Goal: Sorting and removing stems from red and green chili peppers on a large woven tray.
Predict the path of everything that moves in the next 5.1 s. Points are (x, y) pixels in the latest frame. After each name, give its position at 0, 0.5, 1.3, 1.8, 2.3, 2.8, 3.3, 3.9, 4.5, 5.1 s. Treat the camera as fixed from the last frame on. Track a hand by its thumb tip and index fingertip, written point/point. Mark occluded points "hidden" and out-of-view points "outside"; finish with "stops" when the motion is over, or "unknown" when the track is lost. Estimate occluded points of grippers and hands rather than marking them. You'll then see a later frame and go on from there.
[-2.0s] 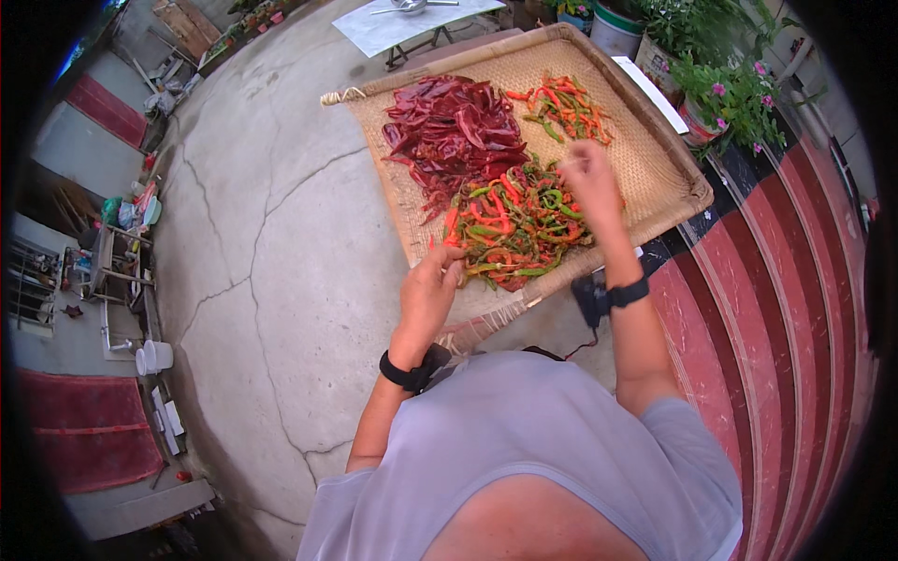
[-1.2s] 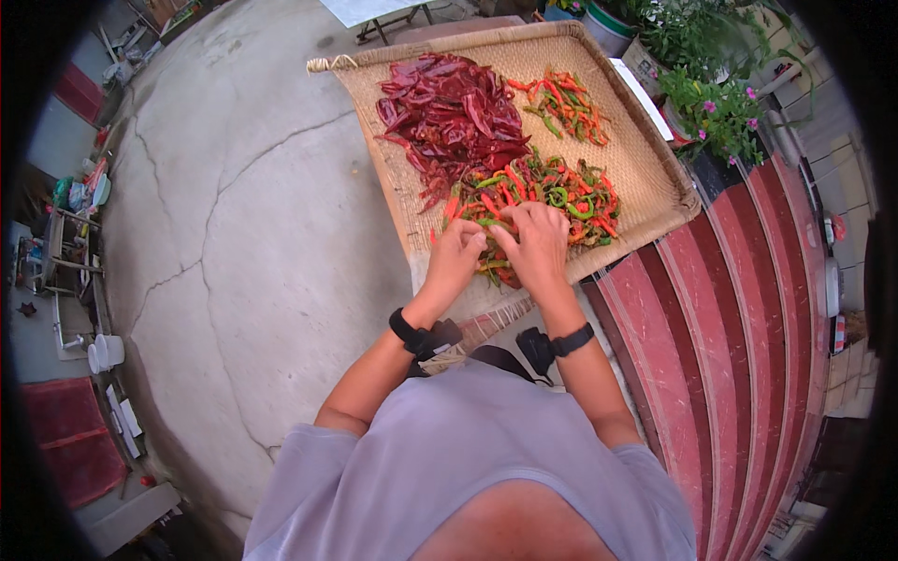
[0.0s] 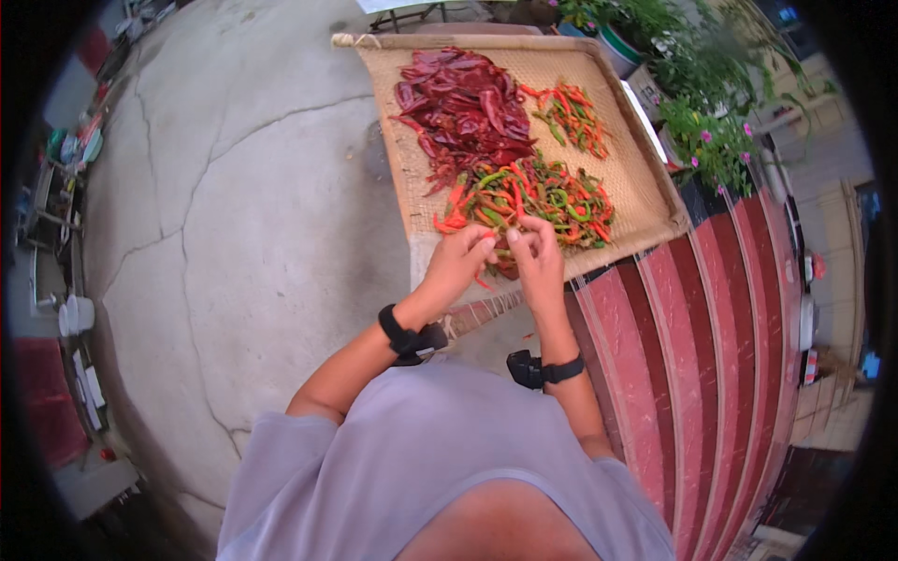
long red chili pepper: (487, 266) (525, 223) hidden hidden hidden hidden hidden hidden hidden hidden
small red chili pepper: hidden hidden (521, 201) (519, 271) hidden hidden hidden hidden hidden hidden
orange-green chili pepper: hidden hidden hidden hidden (446, 323) (446, 323) (446, 323) (478, 369) (569, 422) (542, 294)
left hand: (491, 240)/(496, 240) (487, 278)/(490, 278) (488, 267)/(487, 257) (512, 285)/(511, 276) (472, 276)/(469, 262) (470, 393)/(471, 384) (435, 354)/(433, 341) (461, 372)/(456, 374) (545, 421)/(547, 419) (487, 312)/(495, 306)
right hand: (516, 230)/(517, 229) (576, 195)/(558, 196) (537, 207)/(539, 200) (541, 257)/(533, 257) (622, 189)/(605, 179) (500, 401)/(495, 397) (470, 475)/(480, 458) (478, 471)/(487, 459) (561, 412)/(553, 409) (567, 294)/(556, 284)

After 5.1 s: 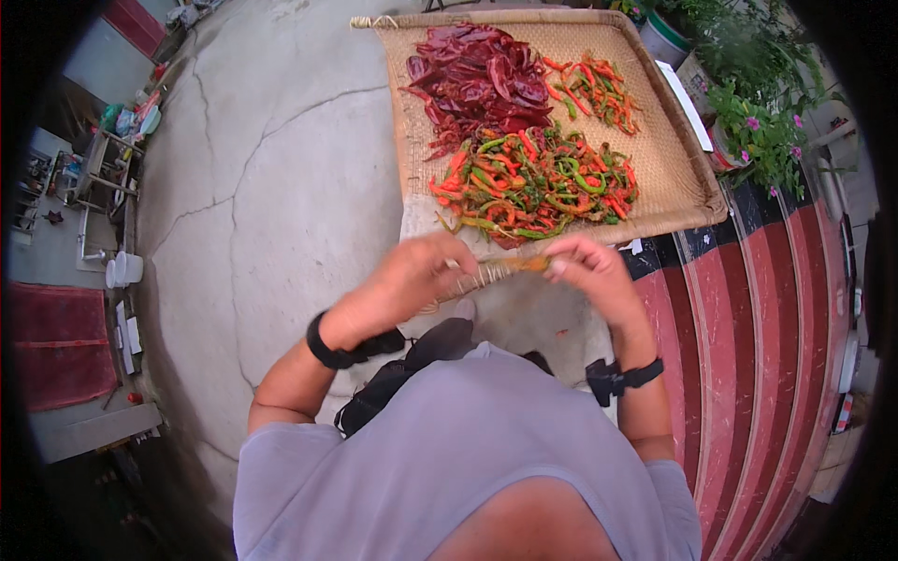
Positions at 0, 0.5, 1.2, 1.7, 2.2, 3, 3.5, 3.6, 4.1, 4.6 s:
plump red chili pepper: (450, 185) (450, 185) (450, 185) (448, 205) (482, 175) (510, 180) (592, 126) (612, 105) stops
left hand: (458, 274)/(468, 268) (434, 195)/(437, 187) (445, 192)/(445, 190) (436, 212)/(443, 196) (477, 195)/(475, 182) (501, 192)/(498, 194) (438, 187)/(434, 185) (436, 185)/(429, 180) (453, 167)/(444, 163) (486, 190)/(477, 182)
right hand: (555, 266)/(545, 254) (572, 172)/(569, 155) (512, 201)/(501, 196) (595, 127)/(593, 127) (494, 197)/(484, 172) (526, 174)/(523, 165) (606, 123)/(604, 120) (632, 119)/(630, 118) (562, 157)/(557, 150) (521, 148)/(508, 152)

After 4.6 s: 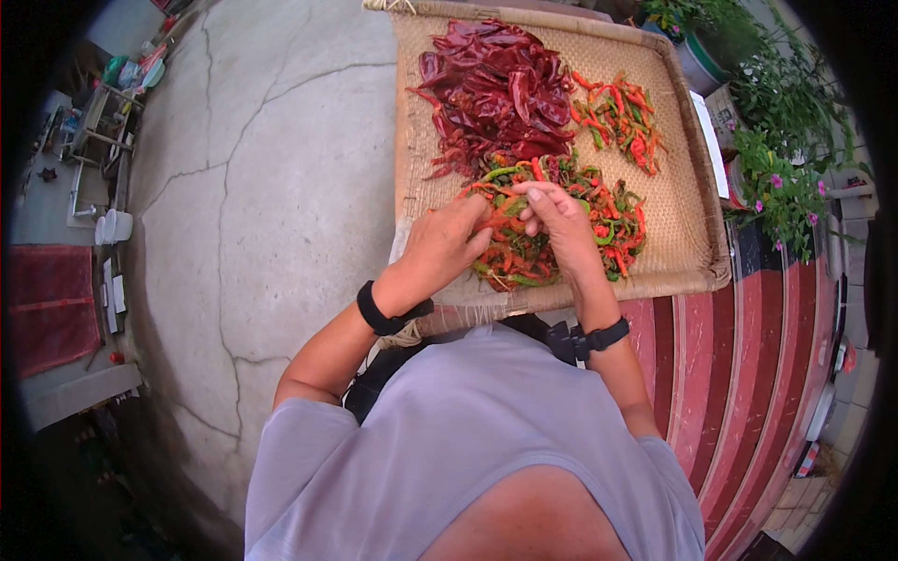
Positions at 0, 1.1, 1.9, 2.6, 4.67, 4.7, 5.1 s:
red-green chili pepper: (504, 212) (623, 165) hidden hidden hidden hidden hidden
light green chili pepper: hidden (500, 175) (517, 213) (630, 179) stops
green chili pepper: hidden hidden hidden hidden (516, 217) (520, 213) (604, 165)
left hand: (486, 230)/(478, 221) (495, 188)/(490, 180) (474, 216)/(469, 215) (465, 267)/(463, 252) (441, 243)/(441, 227) (431, 240)/(430, 222) (431, 256)/(425, 245)
right hand: (533, 192)/(517, 189) (669, 170)/(645, 155) (537, 218)/(526, 211) (599, 222)/(589, 211) (523, 241)/(511, 228) (531, 236)/(517, 224) (619, 181)/(610, 168)

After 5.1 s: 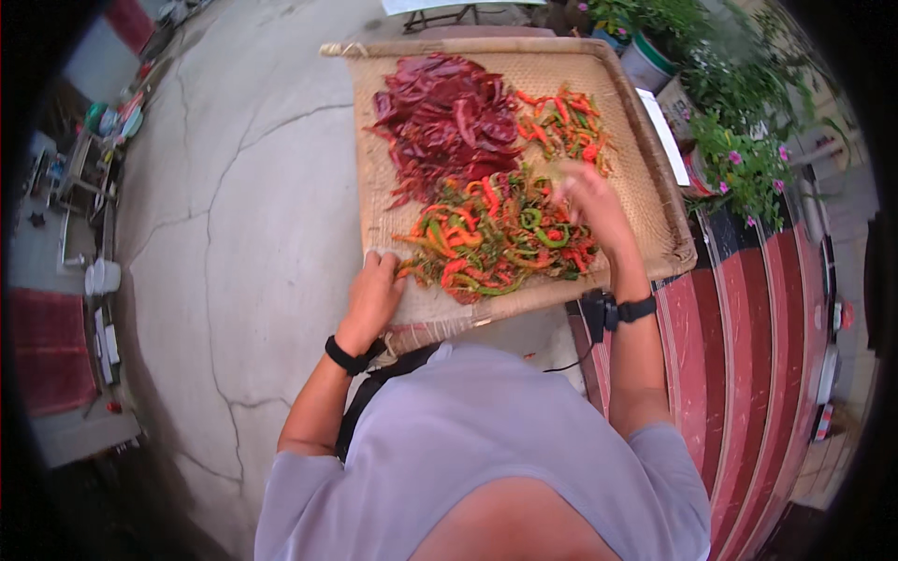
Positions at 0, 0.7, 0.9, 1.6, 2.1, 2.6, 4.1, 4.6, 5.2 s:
curved yellow-green chili pepper: (407, 269) (447, 266) (439, 245) (508, 237) hidden hidden hidden hidden hidden
green chili pepper: hidden hidden hidden hidden hidden hidden hidden (483, 203) (522, 195)
left hand: (401, 279)/(394, 268) (438, 258)/(440, 255) (444, 243)/(448, 239) (476, 278)/(471, 289) (473, 259)/(477, 253) (469, 265)/(471, 272) (450, 209)/(448, 205) (472, 219)/(470, 206) (419, 219)/(417, 224)
right hand: (567, 183)/(559, 173) (448, 278)/(438, 265) (467, 264)/(462, 254) (525, 217)/(523, 221) (506, 218)/(492, 220) (514, 229)/(507, 225) (487, 217)/(486, 204) (514, 197)/(511, 195) (562, 183)/(557, 180)

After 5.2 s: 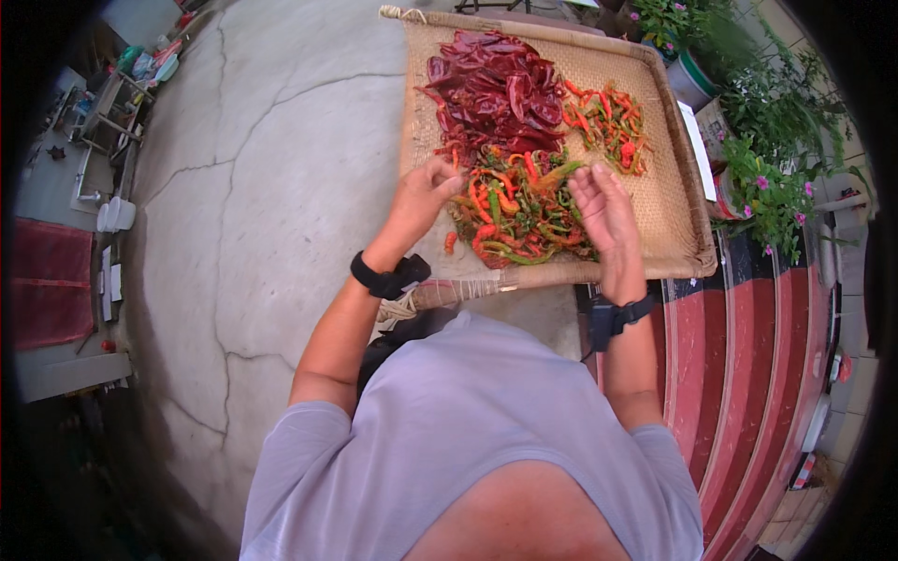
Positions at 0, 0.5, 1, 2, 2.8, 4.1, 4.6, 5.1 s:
orange-red chili pepper: hidden hidden hidden hidden hidden (508, 199) (595, 128) (616, 112)
left hand: (458, 181)/(455, 186) (440, 201)/(443, 193) (416, 180)/(421, 173) (465, 250)/(463, 245) (451, 187)/(461, 176) (503, 213)/(493, 215) (446, 198)/(441, 193) (451, 197)/(446, 182)
right hand: (599, 168)/(595, 165) (603, 155)/(593, 147) (529, 203)/(522, 198) (575, 205)/(552, 211) (550, 195)/(542, 189) (531, 178)/(518, 187) (624, 137)/(612, 138) (529, 177)/(526, 152)

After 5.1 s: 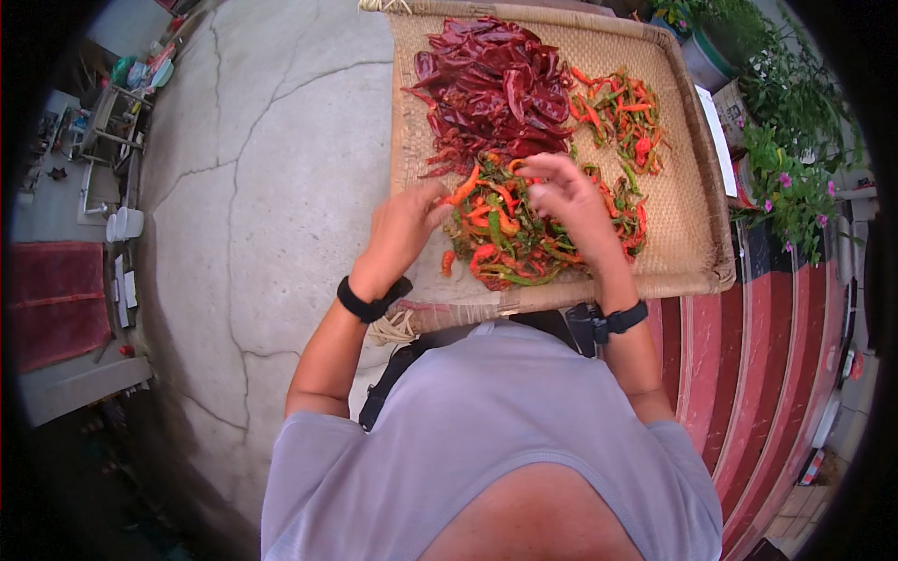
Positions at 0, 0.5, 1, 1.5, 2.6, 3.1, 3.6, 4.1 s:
orange chili pepper: (464, 188) (461, 222) (572, 170) hidden hidden hidden hidden hidden
left hand: (447, 213)/(441, 195) (444, 214)/(462, 202) (449, 200)/(455, 191) (488, 158)/(482, 157) (505, 260)/(517, 238) (488, 217)/(482, 197) (499, 207)/(495, 210) (452, 208)/(458, 214)
right hand: (531, 192)/(528, 162) (474, 232)/(464, 227) (579, 177)/(567, 173) (572, 192)/(559, 184) (540, 234)/(531, 237) (667, 154)/(649, 148) (521, 240)/(506, 215) (493, 247)/(482, 235)

